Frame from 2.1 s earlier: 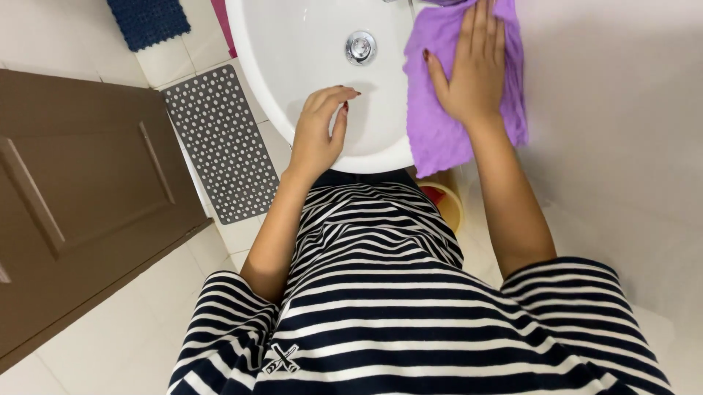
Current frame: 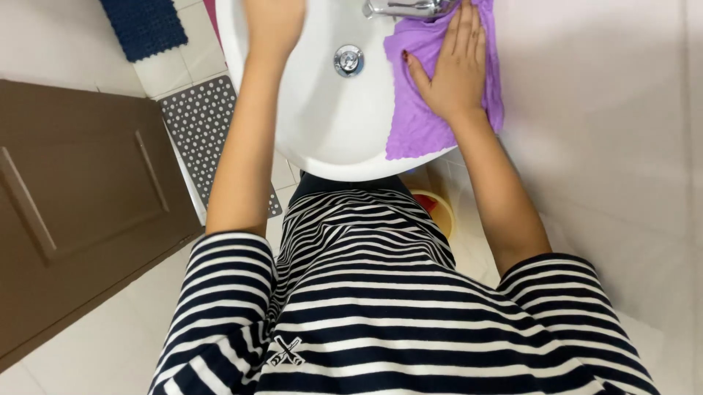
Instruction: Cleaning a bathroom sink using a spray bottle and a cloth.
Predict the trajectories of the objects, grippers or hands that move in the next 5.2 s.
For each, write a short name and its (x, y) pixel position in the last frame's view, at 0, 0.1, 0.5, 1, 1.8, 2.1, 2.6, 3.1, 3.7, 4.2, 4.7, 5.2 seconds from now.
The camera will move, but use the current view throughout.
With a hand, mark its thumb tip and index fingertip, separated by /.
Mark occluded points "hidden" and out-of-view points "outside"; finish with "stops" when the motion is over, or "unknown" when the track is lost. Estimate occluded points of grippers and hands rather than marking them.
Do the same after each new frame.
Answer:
purple cleaning cloth: (442, 82) (436, 83) (399, 127) (315, 119) (317, 58) (308, 112) (335, 109) (341, 42) (399, 35) (383, 83) (419, 122) (443, 77)
pink spray bottle with blue trigger: hidden (269, 19) (167, 144) (176, 178) (179, 192) (198, 188) (212, 187) (231, 204) (231, 168) (252, 162) (270, 146) (281, 139)
right hand: (409, 56)/(462, 8) (404, 66)/(454, 17) (348, 168)/(364, 133) (289, 168)/(288, 113) (260, 27)/outside (296, 144)/(295, 97) (297, 108)/(314, 72) (311, 59)/(322, 22) (374, 76)/(393, 29) (357, 126)/(361, 106) (392, 153)/(400, 136) (403, 92)/(432, 71)

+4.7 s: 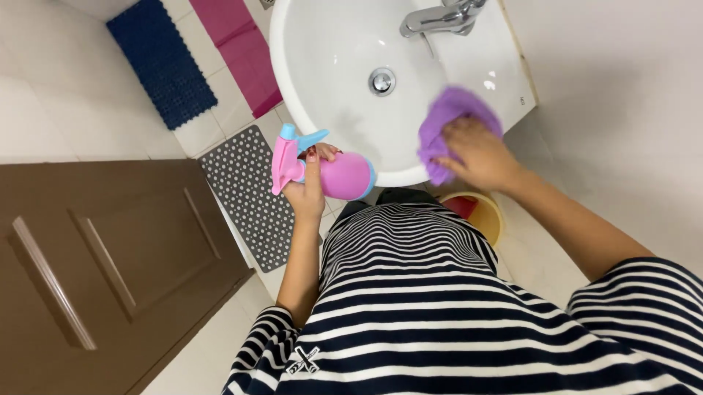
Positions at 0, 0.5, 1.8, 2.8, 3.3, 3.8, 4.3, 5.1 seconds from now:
purple cleaning cloth: (456, 126) (467, 81) (476, 61) (502, 6) (479, 18) (459, 30) (440, 41) (437, 52)
pink spray bottle with blue trigger: (325, 173) (335, 165) (342, 158) (350, 158) (347, 161) (343, 158) (348, 162) (348, 162)
left hand: (311, 151)/(315, 147) (331, 143)/(337, 141) (356, 145)/(350, 138) (362, 147)/(355, 141) (360, 149)/(352, 141) (356, 147)/(347, 138) (361, 151)/(348, 137) (363, 153)/(354, 140)
right hand: (435, 160)/(437, 143) (431, 103)/(454, 77) (431, 57)/(470, 26) (511, 9)/outside unknown

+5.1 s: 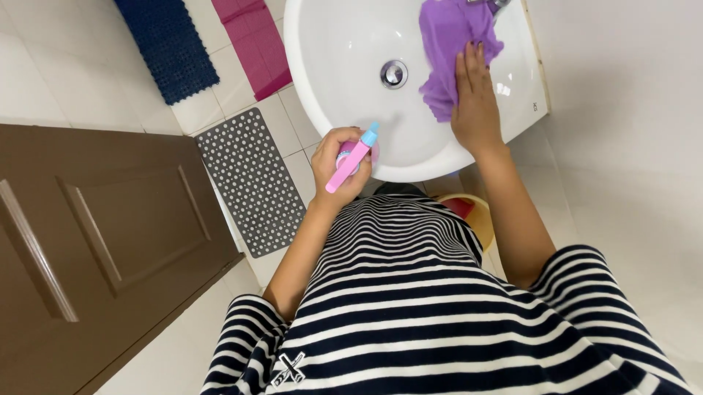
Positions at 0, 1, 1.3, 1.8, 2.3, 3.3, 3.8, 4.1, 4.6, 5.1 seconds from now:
purple cleaning cloth: (455, 53) (471, 71) (463, 115) (429, 65) (398, 148) (393, 124) (374, 63) (381, 113) (417, 82) (402, 107)
pink spray bottle with blue trigger: (351, 160) (355, 159) (350, 161) (350, 165) (351, 170) (341, 163) (336, 166) (334, 162) (340, 159) (341, 159)
left hand: (368, 153)/(361, 139) (369, 153)/(359, 142) (365, 153)/(358, 139) (362, 157)/(356, 143) (365, 162)/(357, 149) (355, 155)/(343, 142) (348, 154)/(337, 145) (347, 155)/(337, 143) (353, 151)/(342, 141) (353, 148)/(341, 140)
right hand: (463, 98)/(461, 52) (447, 59)/(499, 22) (441, 128)/(471, 86) (430, 68)/(432, 36) (390, 161)/(375, 149) (373, 142)/(375, 108) (349, 91)/(378, 60) (377, 140)/(381, 109) (398, 101)/(409, 50) (368, 129)/(374, 98)

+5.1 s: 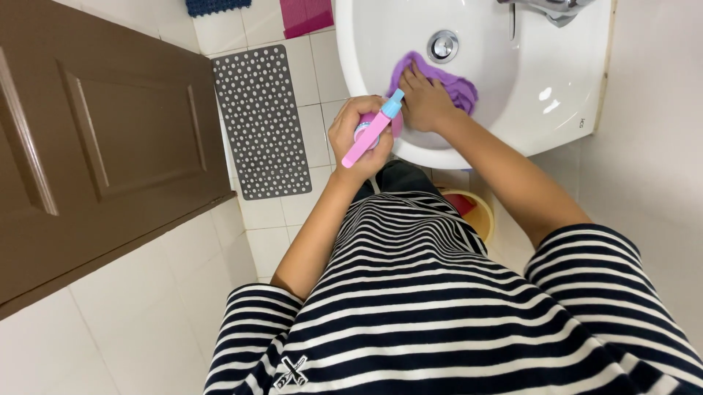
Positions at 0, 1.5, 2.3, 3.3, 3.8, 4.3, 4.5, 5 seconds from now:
purple cleaning cloth: (437, 88) (424, 99) (382, 105) (366, 84) (414, 26) outside outside (437, 132)
pink spray bottle with blue trigger: (372, 131) (372, 131) (331, 172) (314, 180) (312, 184) (307, 182) (311, 186) (330, 176)
left hand: (388, 121)/(379, 109) (387, 126)/(380, 113) (331, 165)/(330, 149) (311, 163)/(313, 157) (309, 169)/(310, 165) (307, 169)/(307, 164) (312, 172)/(311, 166) (336, 163)/(335, 160)
right hand: (396, 103)/(410, 70) (404, 121)/(397, 92) (384, 131)/(380, 102) (352, 111)/(377, 70) unknown

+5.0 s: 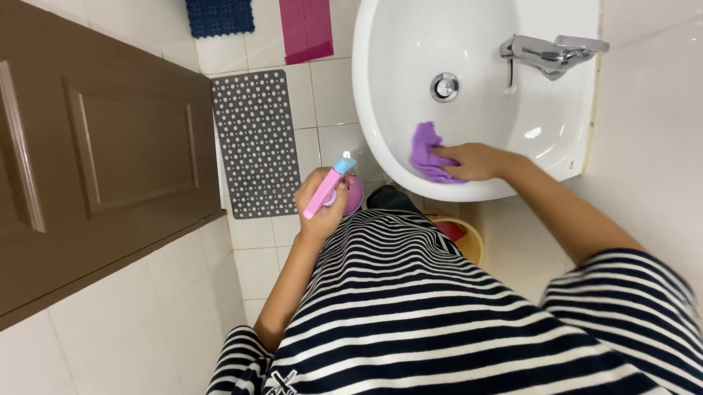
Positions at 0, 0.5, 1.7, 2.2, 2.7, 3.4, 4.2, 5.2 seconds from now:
purple cleaning cloth: (433, 156) (458, 12) (443, 148) (594, 76) outside outside (536, 25) (510, 142)
pink spray bottle with blue trigger: (335, 192) (319, 199) (320, 187) (351, 183) (347, 175) (343, 156) (355, 150) (355, 152)
left hand: (341, 180)/(341, 177) (318, 183)/(321, 180) (317, 169)/(322, 168) (350, 162)/(357, 160) (341, 156)/(349, 151) (330, 135)/(333, 126) (349, 128)/(354, 123) (348, 126)/(356, 126)
right hand: (439, 166)/(426, 147) (468, 28)/outside (443, 158)/(462, 164) (576, 91)/(598, 63) outside outside (533, 41)/outside (518, 161)/(529, 166)

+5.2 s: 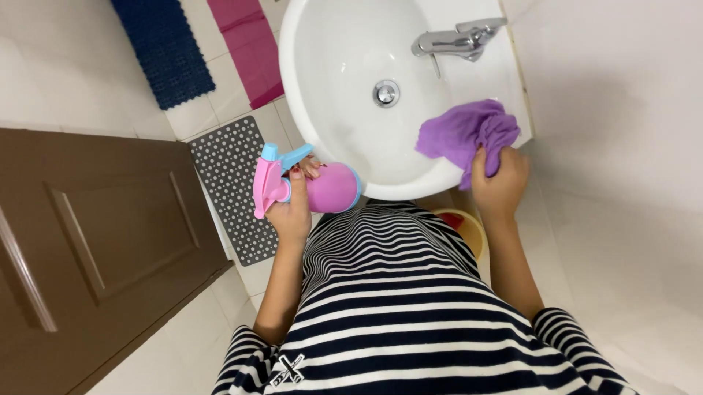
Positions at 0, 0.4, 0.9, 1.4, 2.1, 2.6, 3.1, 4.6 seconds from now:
purple cleaning cloth: (470, 134) (478, 113) (449, 152) (465, 130) (345, 136) (362, 160) hidden (394, 167)
pink spray bottle with blue trigger: (311, 189) (323, 187) (321, 197) (313, 209) (292, 238) (273, 235) (253, 259) (257, 248)
left hand: (297, 167)/(306, 165) (312, 167)/(320, 161) (313, 173)/(320, 168) (303, 184)/(308, 183) (270, 219)/(268, 213) (250, 219)/(250, 222) (227, 246)/(228, 249) (234, 231)/(238, 234)
right hand: (482, 150)/(495, 152) (456, 110)/(483, 75) (428, 158)/(452, 120) (447, 142)/(449, 110) (334, 159)/(346, 114) (347, 185)/(358, 141) unknown

